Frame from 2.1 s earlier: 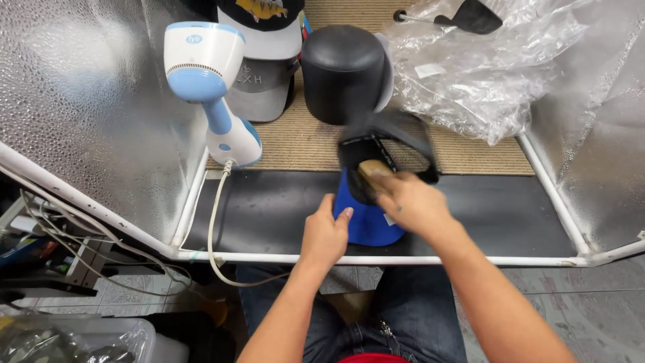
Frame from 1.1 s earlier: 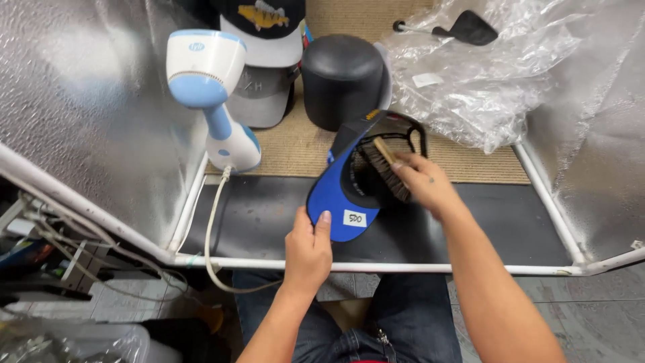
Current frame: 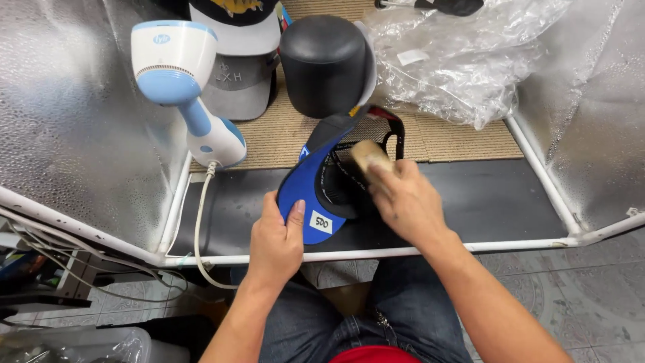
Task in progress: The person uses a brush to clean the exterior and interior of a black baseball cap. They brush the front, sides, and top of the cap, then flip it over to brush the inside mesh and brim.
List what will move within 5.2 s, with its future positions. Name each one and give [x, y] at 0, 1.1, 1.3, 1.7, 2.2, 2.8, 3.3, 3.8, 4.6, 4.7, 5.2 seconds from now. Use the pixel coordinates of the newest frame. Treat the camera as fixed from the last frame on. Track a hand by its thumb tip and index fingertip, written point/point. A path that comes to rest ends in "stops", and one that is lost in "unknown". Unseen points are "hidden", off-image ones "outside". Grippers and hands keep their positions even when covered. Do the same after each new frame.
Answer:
black baseball cap with blue underbrim: [339, 174] [337, 182] [339, 174] [342, 175] [339, 179] [338, 180] [340, 179] [343, 185] [357, 167] [353, 165] [351, 164]
wooden cleaning brush: [374, 163] [382, 164] [336, 190] [346, 176] [339, 189] [366, 160] [336, 202] [377, 169] [338, 201] [364, 183] [397, 166]
left hand: [302, 201]/[295, 199] [296, 208]/[291, 203] [299, 205]/[293, 201] [304, 211]/[298, 207] [301, 219]/[296, 214] [301, 219]/[296, 213] [299, 217]/[293, 208] [321, 247]/[310, 242] [318, 172]/[308, 161] [308, 173]/[300, 163] [305, 175]/[295, 164]
right hand: [375, 193]/[369, 170] [387, 194]/[380, 176] [346, 219]/[334, 203] [354, 208]/[346, 186] [351, 217]/[338, 196] [369, 186]/[361, 167] [346, 232]/[333, 211] [378, 190]/[376, 175] [345, 228]/[332, 212] [369, 208]/[362, 193] [399, 188]/[393, 169]

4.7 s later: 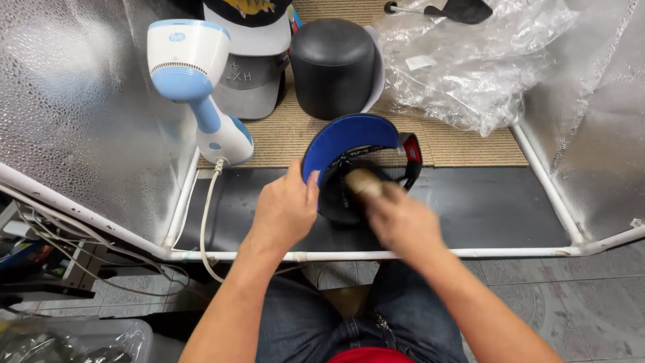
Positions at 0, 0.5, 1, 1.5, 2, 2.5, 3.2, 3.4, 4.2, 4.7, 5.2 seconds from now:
black baseball cap with blue underbrim: [358, 168] [355, 167] [345, 163] [346, 153] [350, 161] [365, 146] [376, 149] [375, 158] [378, 149] [373, 160] [377, 154]
wooden cleaning brush: [367, 187] [400, 171] [379, 167] [361, 183] [381, 153] [351, 184] [353, 196] [381, 177] [367, 168] [355, 217] [376, 165]
left hand: [313, 175]/[305, 166] [310, 177]/[300, 166] [303, 177]/[292, 170] [308, 166]/[306, 170] [315, 169]/[313, 178] [337, 129]/[330, 131] [356, 128]/[351, 112] [366, 133]/[363, 122] [357, 134]/[357, 124] [361, 140]/[356, 134] [363, 145]/[358, 139]
right hand: [372, 211]/[365, 196] [402, 193]/[396, 174] [382, 187]/[378, 170] [362, 216]/[364, 199] [377, 176]/[385, 167] [363, 202]/[361, 185] [363, 217]/[357, 195] [387, 197]/[382, 175] [361, 192]/[361, 180] [360, 226]/[351, 213] [375, 190]/[377, 174]

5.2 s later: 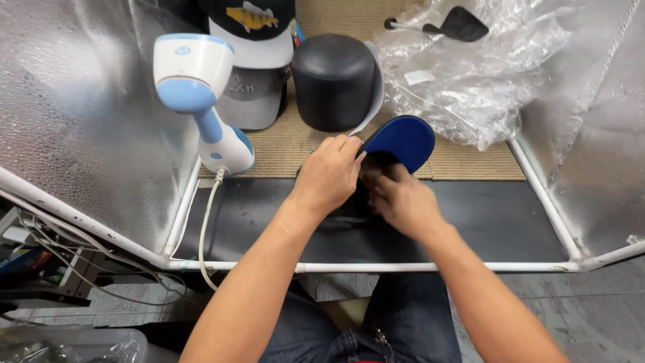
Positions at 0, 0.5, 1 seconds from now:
black baseball cap with blue underbrim: [375, 166] [342, 155] [378, 173]
wooden cleaning brush: [374, 176] [384, 125] [317, 159]
left hand: [361, 157]/[356, 151] [318, 161]/[305, 147] [349, 195]/[331, 179]
right hand: [373, 201]/[375, 185] [385, 158]/[394, 121] [330, 180]/[316, 166]

